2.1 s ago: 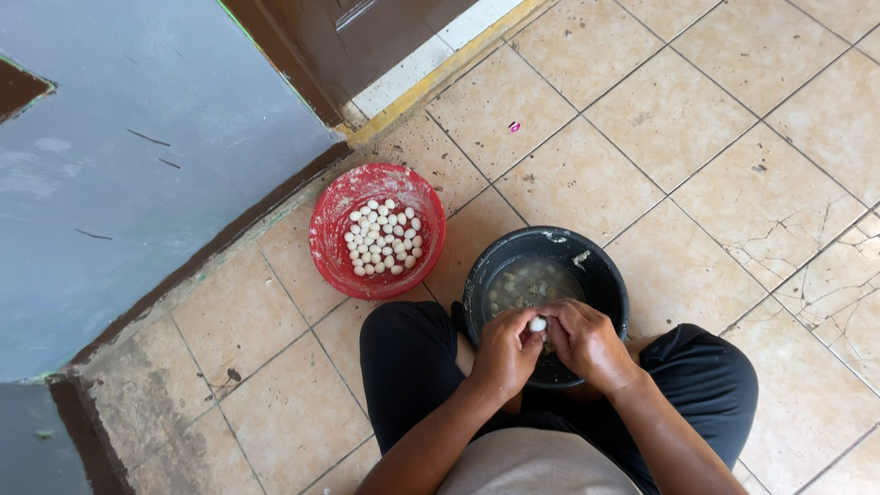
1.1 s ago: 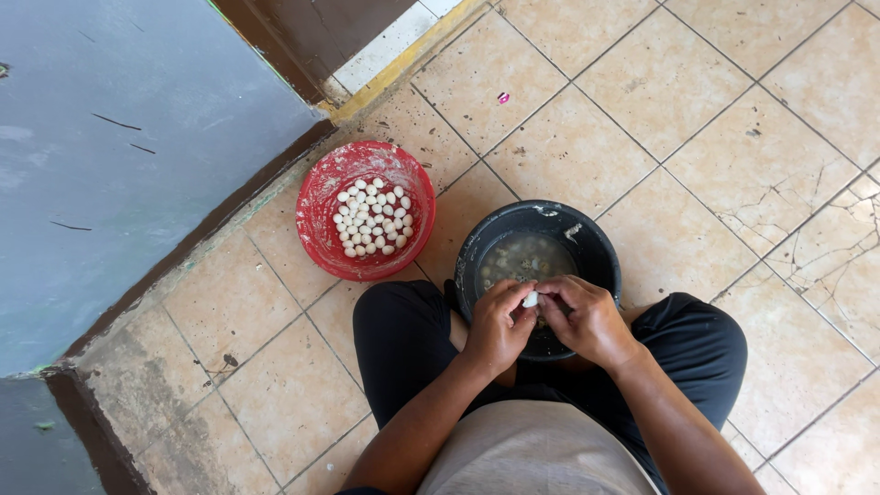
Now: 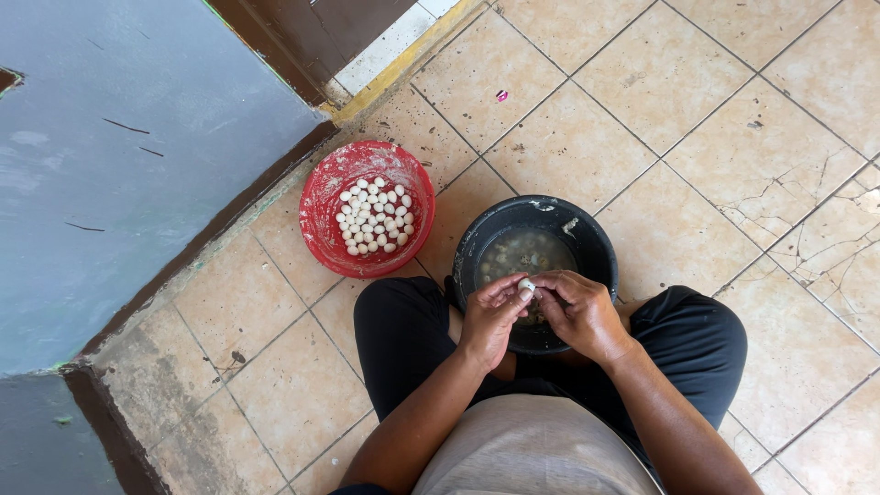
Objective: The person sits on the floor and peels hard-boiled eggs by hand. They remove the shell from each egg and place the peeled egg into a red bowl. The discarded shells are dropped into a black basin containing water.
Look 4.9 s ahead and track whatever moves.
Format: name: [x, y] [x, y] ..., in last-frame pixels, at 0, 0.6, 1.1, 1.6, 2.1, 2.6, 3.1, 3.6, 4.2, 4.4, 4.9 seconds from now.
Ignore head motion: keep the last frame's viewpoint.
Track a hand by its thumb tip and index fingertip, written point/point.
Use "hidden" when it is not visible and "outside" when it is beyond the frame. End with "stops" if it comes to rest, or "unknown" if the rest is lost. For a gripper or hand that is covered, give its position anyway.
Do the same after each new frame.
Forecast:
small boiled quail egg: [527, 286] [532, 290] [520, 293] [522, 300] [528, 302] [533, 278] [532, 282] [528, 294] [504, 290] [425, 255] hidden
left hand: [527, 293]/[529, 275] [523, 294]/[535, 276] [521, 300]/[528, 281] [527, 311]/[530, 290] [534, 312]/[537, 288] [530, 283]/[528, 271] [528, 285]/[534, 269] [536, 304]/[531, 276] [499, 292]/[510, 275] [421, 256]/[426, 252] [489, 287]/[487, 266]
right hand: [534, 295]/[533, 281] [549, 288]/[547, 279] [546, 290]/[539, 283] [532, 285]/[533, 274] [541, 286]/[544, 281] [543, 298]/[546, 280] [562, 274]/[562, 269] [537, 297]/[533, 284] [559, 273]/[553, 270] [536, 299]/[531, 287] [516, 281]/[511, 273]

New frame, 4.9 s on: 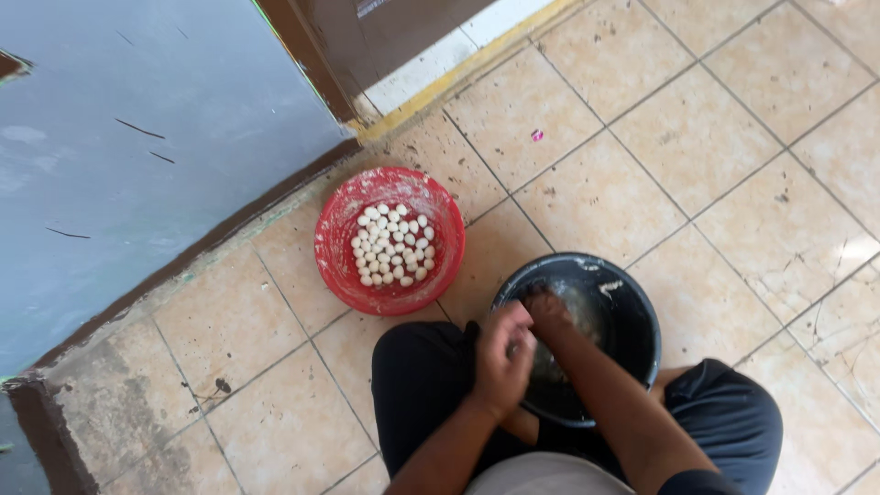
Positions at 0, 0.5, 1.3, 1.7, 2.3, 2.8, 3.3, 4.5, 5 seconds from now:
left hand: [529, 335]/[526, 311] [564, 315]/[563, 298] [556, 324]/[557, 310] [564, 340]/[561, 321] [546, 324]/[541, 305] [577, 326]/[575, 313] [583, 330]/[584, 311] [573, 332]/[578, 307] [566, 326]/[565, 311]
right hand: [528, 312]/[522, 303] [562, 314]/[559, 299] [539, 351]/[533, 348] [553, 324]/[548, 306] [543, 344]/[531, 335] [583, 318]/[575, 313] [589, 321]/[598, 313] [601, 320]/[597, 312] [600, 331]/[603, 317]

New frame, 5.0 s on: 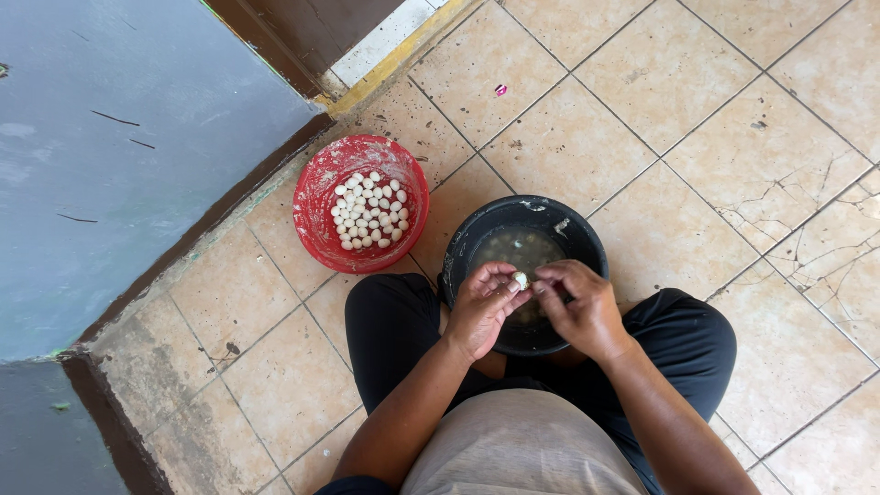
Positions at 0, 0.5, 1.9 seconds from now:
left hand: [515, 285]/[515, 271] [526, 290]/[521, 275] [530, 303]/[528, 274]

